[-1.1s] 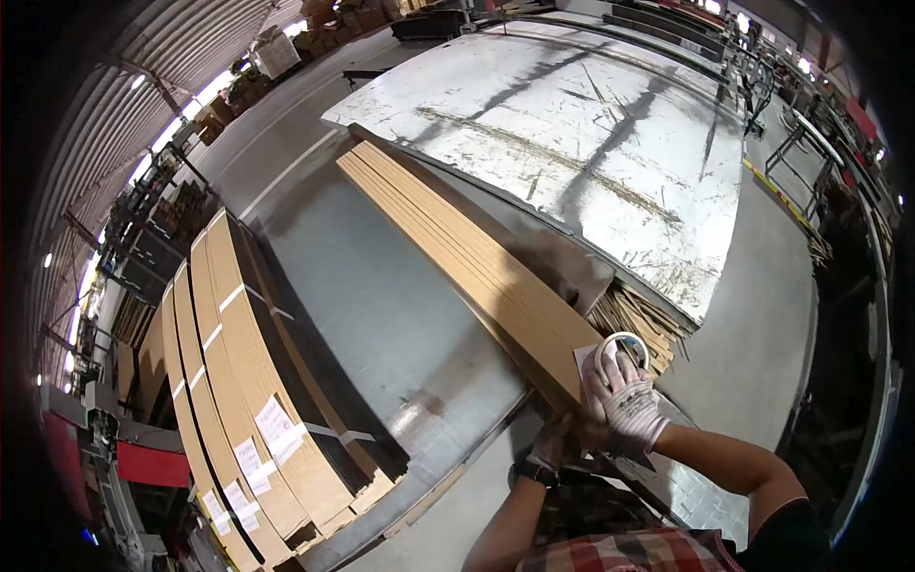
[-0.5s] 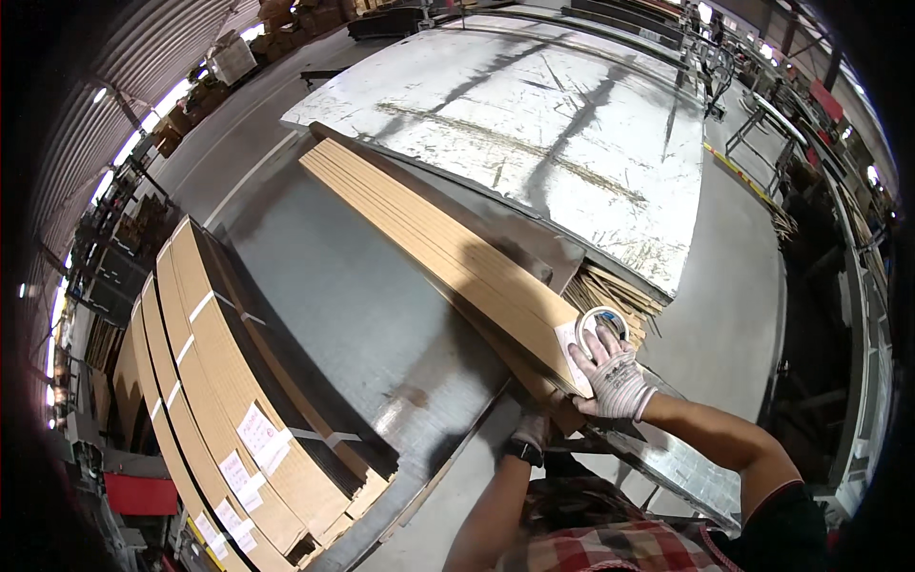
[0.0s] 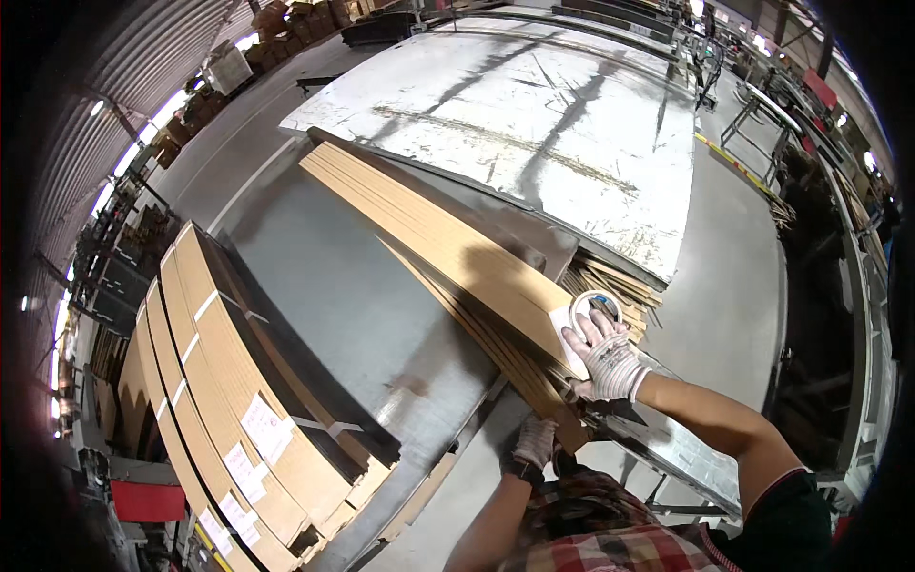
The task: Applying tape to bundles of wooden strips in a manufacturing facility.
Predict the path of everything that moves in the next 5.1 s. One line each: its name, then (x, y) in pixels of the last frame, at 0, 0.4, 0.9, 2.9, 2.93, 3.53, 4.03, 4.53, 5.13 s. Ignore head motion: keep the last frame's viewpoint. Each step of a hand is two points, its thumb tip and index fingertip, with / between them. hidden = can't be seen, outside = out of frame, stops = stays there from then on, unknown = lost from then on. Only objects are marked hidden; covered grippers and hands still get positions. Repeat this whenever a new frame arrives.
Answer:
roll of tape: (595, 313) (597, 306) (591, 305) (410, 390) stops
small bunch of thin wooden strips: (483, 332) (474, 370) (416, 465) (381, 304) (380, 302) (385, 292) (391, 306) (397, 216) (777, 337)
left hand: (552, 417)/(554, 411) (560, 512)/(560, 505) outside (504, 430)/(506, 426) (503, 429)/(504, 425) (499, 403)/(505, 401) (474, 384)/(496, 378) (553, 340)/(549, 322) (633, 472)/(632, 464)
right hand: (576, 390)/(568, 331) (585, 383)/(580, 321) (583, 374)/(581, 323) (521, 436)/(520, 438) (520, 435)/(520, 437) (525, 414)/(518, 423) (533, 420)/(527, 431) (571, 417)/(583, 336) (780, 418)/(798, 387)

